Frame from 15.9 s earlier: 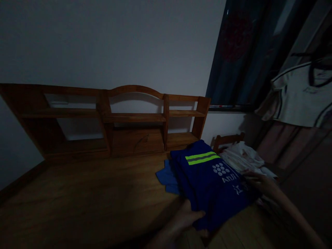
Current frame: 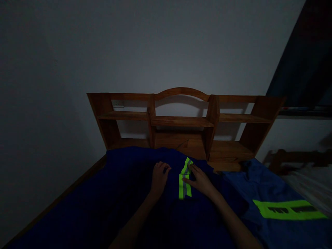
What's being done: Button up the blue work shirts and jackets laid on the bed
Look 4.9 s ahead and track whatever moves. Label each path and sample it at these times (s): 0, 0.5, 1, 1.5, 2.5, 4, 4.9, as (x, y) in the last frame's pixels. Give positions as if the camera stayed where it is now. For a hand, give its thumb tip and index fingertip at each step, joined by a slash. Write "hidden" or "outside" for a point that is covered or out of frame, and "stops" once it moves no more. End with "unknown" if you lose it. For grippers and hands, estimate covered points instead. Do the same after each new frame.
dark blue work jacket with reflective stripes: (156, 197) (159, 201) (159, 201) (159, 201) (160, 200) (162, 197) (170, 201)
left hand: (170, 168)/(170, 168) (178, 180)/(177, 174) (178, 177)/(177, 177) (177, 176)/(177, 176) (176, 177)/(176, 174) (179, 179)/(179, 176) (178, 172)/(175, 173)
right hand: (185, 179)/(188, 165) (186, 180)/(187, 172) (198, 171)/(192, 171) (189, 171)/(187, 172) (183, 179)/(182, 177) (183, 179)/(182, 178) (207, 164)/(206, 160)

